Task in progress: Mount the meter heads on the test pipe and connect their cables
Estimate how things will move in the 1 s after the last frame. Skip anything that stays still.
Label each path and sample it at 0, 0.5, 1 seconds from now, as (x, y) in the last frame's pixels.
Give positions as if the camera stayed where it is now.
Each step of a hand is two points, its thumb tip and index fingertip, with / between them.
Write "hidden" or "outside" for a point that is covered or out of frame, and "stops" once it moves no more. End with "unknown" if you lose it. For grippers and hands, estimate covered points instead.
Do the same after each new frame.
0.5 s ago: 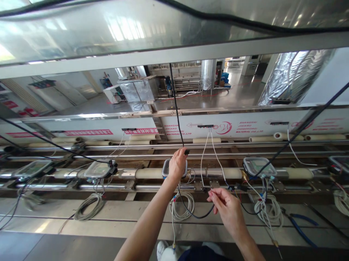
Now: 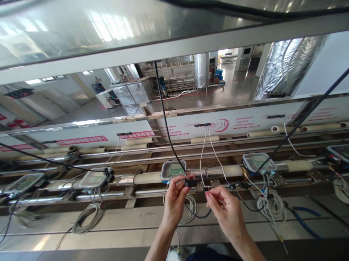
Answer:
dark meter cable with red-tipped wires: (208, 194) (201, 191) (199, 189)
left hand: (188, 187)/(183, 180) (197, 188)/(187, 186) (196, 190)/(187, 188)
right hand: (208, 195)/(209, 201) (202, 194)/(205, 200) (200, 193)/(202, 200)

